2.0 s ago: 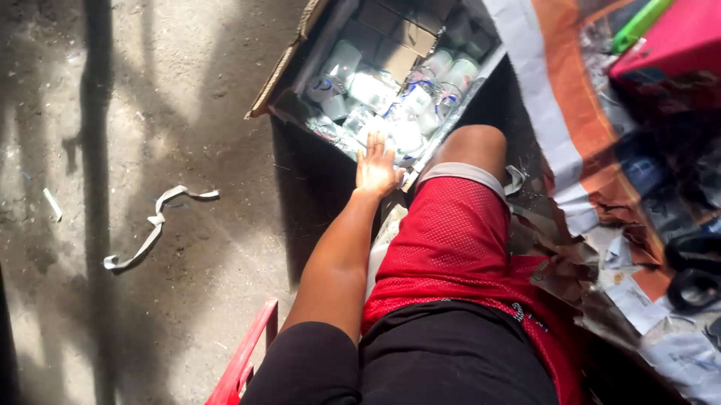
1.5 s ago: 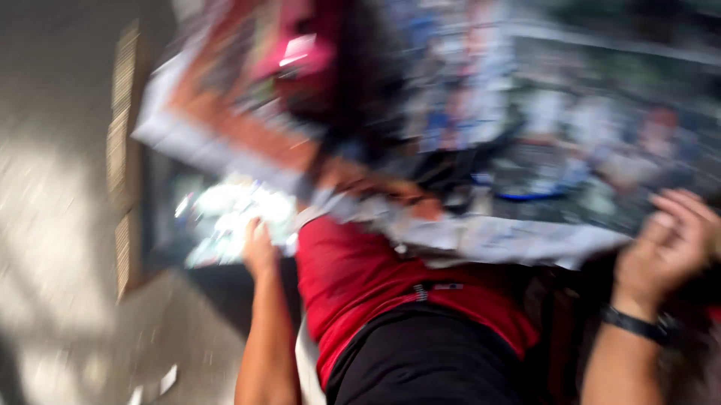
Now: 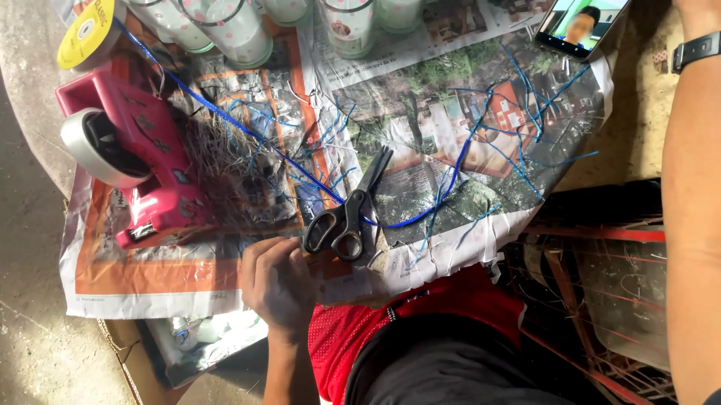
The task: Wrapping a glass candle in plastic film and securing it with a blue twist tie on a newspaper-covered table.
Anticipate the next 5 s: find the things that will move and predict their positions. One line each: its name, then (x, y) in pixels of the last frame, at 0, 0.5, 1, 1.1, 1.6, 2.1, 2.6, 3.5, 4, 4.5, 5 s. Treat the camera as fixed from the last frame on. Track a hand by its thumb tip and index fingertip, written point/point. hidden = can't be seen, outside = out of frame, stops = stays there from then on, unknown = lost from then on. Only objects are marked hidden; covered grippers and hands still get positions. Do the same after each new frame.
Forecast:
glass candle in pink-dotted plastic film: (350, 25) (350, 25) (350, 25) (350, 22) (404, 194) (411, 210) (404, 201) (399, 201) (399, 201) (407, 193) (404, 200)
left hand: (294, 250)/(294, 242) (296, 248)/(298, 238) (288, 242)/(289, 236) (291, 243)/(292, 237) (394, 250)/(340, 176) (403, 189)/(387, 175) (389, 237)/(375, 214) (380, 244)/(348, 210) (362, 240)/(335, 210) (209, 143)/(206, 122) (265, 181)/(258, 183)

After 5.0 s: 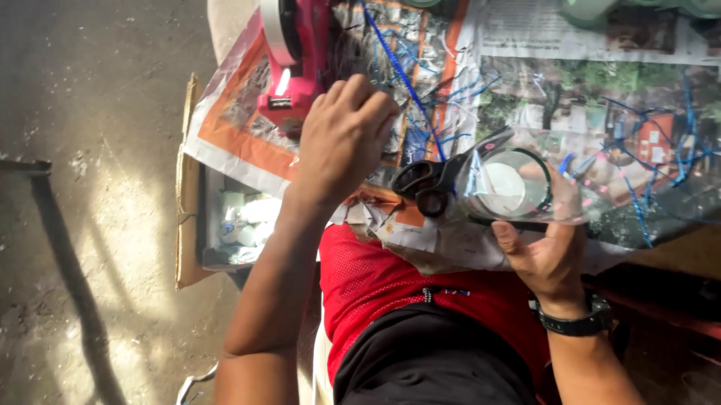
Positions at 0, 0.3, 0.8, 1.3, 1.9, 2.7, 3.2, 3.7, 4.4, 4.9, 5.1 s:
glass candle in pink-dotted plastic film: (510, 183) (514, 184) (506, 184) (509, 182) (509, 182) (509, 182) (511, 181) (515, 177) (515, 177) (499, 155) (509, 160)
left hand: (390, 112)/(384, 111) (393, 82)/(387, 68) (373, 15)/(369, 20) (321, 30)/(332, 42) (411, 150)/(415, 150) (400, 105)/(403, 99) (482, 130)/(481, 134) (457, 165)/(449, 155) (461, 187)/(470, 139) (458, 170)/(457, 136) (465, 175)/(471, 139)
right hand: (497, 223)/(547, 168) (501, 225)/(556, 176) (502, 228)/(555, 180) (619, 201)/(626, 169) (686, 135)/outside (634, 178)/(657, 113) (572, 174)/(575, 167) (632, 205)/(634, 189) (513, 226)/(551, 150) (532, 238)/(579, 188) (507, 209)/(557, 145)

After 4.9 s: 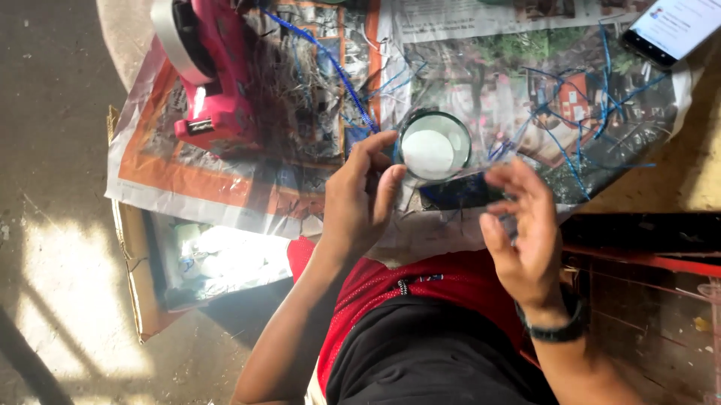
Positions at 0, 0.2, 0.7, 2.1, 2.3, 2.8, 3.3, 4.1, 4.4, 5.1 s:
glass candle in pink-dotted plastic film: (434, 146) (444, 149) (432, 165) (444, 176) (447, 177) (450, 180) (447, 179) (449, 177) (447, 177) (476, 198)
left hand: (400, 166)/(392, 133) (407, 171)/(406, 134) (426, 215)/(419, 119) (445, 161)/(430, 160) (447, 158)/(436, 154) (448, 170)/(435, 156) (444, 162)/(434, 158) (448, 170)/(442, 164) (447, 164)/(437, 159) (419, 109)/(434, 89)
right hand: (483, 220)/(516, 163) (454, 196)/(487, 125) (459, 199)/(453, 107) (462, 155)/(458, 143) (470, 166)/(465, 142) (463, 160)/(463, 149) (452, 176)/(459, 155) (468, 174)/(465, 163) (462, 179)/(465, 170) (484, 193)/(478, 175)

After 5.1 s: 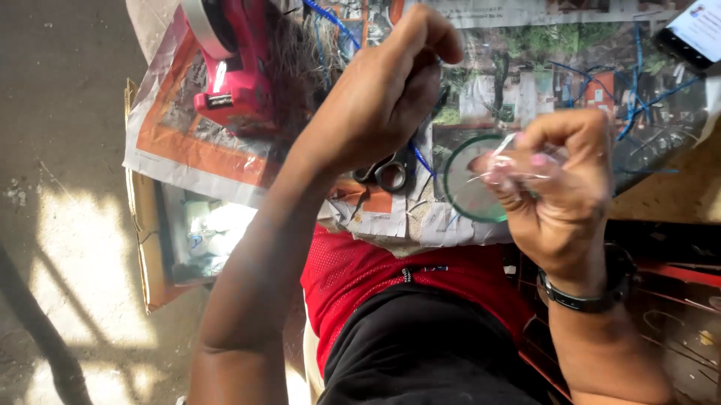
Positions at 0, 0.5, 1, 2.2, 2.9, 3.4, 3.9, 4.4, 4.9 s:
glass candle in pink-dotted plastic film: (484, 177) (486, 156) (481, 158) (473, 161) (496, 300) (490, 130) (484, 137) (481, 141) (461, 146)
blue twist tie: hidden hidden hidden hidden (539, 161) (528, 157) (526, 159) (472, 152) (466, 163)
left hand: (432, 83)/(450, 64) (471, 99)/(486, 82) (461, 115)/(472, 102) (464, 124)/(449, 131) (514, 150)/(515, 153) (510, 202)/(515, 183) (512, 218)/(509, 211) (447, 171)/(462, 197) (463, 218)/(450, 218)
right hand: (492, 173)/(487, 157) (484, 150)/(486, 136) (495, 141)/(490, 143) (510, 135)/(507, 131) (604, 220)/(596, 230) (572, 121)/(572, 136) (549, 122)/(549, 131) (506, 122)/(514, 131) (483, 123)/(488, 125)

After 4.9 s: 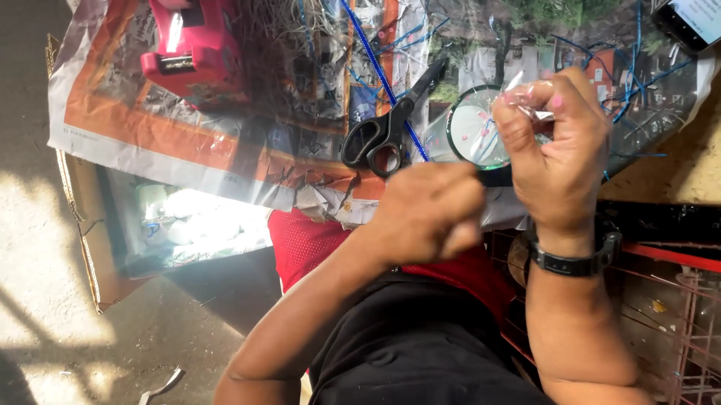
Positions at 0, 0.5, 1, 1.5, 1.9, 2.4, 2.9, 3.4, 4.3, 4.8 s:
glass candle in pink-dotted plastic film: (479, 128) (484, 129) (478, 138) (499, 128) (499, 128) (499, 128) (499, 128) (506, 140) (514, 152) (516, 151)
blue twist tie: (488, 150) (477, 139) (484, 153) (496, 148) (498, 145) (495, 145) (496, 146) (524, 152) (588, 167) (580, 183)
left hand: (482, 212)/(467, 212) (459, 184)/(450, 196) (460, 224)/(443, 220) (485, 214)/(475, 213) (484, 210)/(475, 212) (484, 209)/(474, 211) (487, 208)/(475, 212) (512, 154)/(514, 144) (536, 126)/(531, 123) (553, 137)/(555, 134)
right hand: (508, 102)/(510, 105) (497, 115)/(472, 115) (508, 96)/(483, 127) (608, 149)/(680, 106) (672, 167)/(712, 93) (654, 121)/(706, 66) (607, 162)/(595, 141) (511, 154)/(510, 122) (534, 123)/(530, 124) (548, 109)/(527, 114)

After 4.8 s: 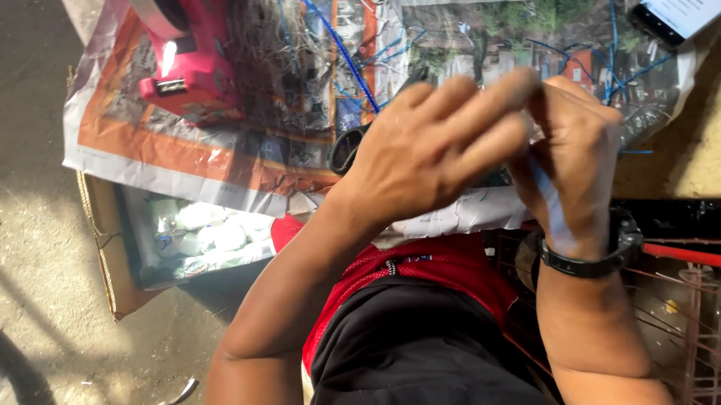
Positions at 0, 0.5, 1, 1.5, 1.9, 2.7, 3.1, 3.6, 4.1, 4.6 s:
glass candle in pink-dotted plastic film: (481, 147) (482, 146) (479, 147) (475, 143) (461, 145) (471, 139) (471, 139) (471, 139) (494, 147) (489, 149)
blue twist tie: (541, 174) (505, 77) (503, 120) (504, 133) (486, 176) (484, 164) (483, 133) (488, 176) (504, 125) (510, 105)
left hand: (506, 132)/(510, 129) (499, 117)/(476, 113) (498, 114)/(474, 130) (493, 114)/(467, 124) (461, 101)/(433, 94) (443, 80)/(422, 50) (479, 99)/(472, 96) (476, 89)/(467, 103) (485, 137)/(491, 140) (510, 97)/(501, 94)
right hand: (511, 107)/(492, 112) (507, 109)/(504, 109) (505, 127)/(514, 128) (517, 138)/(521, 142) (505, 208)/(505, 216) (520, 222)/(510, 221) (530, 154)/(487, 158) (493, 184)/(478, 171) (519, 106)/(504, 112) (508, 112)/(512, 123)

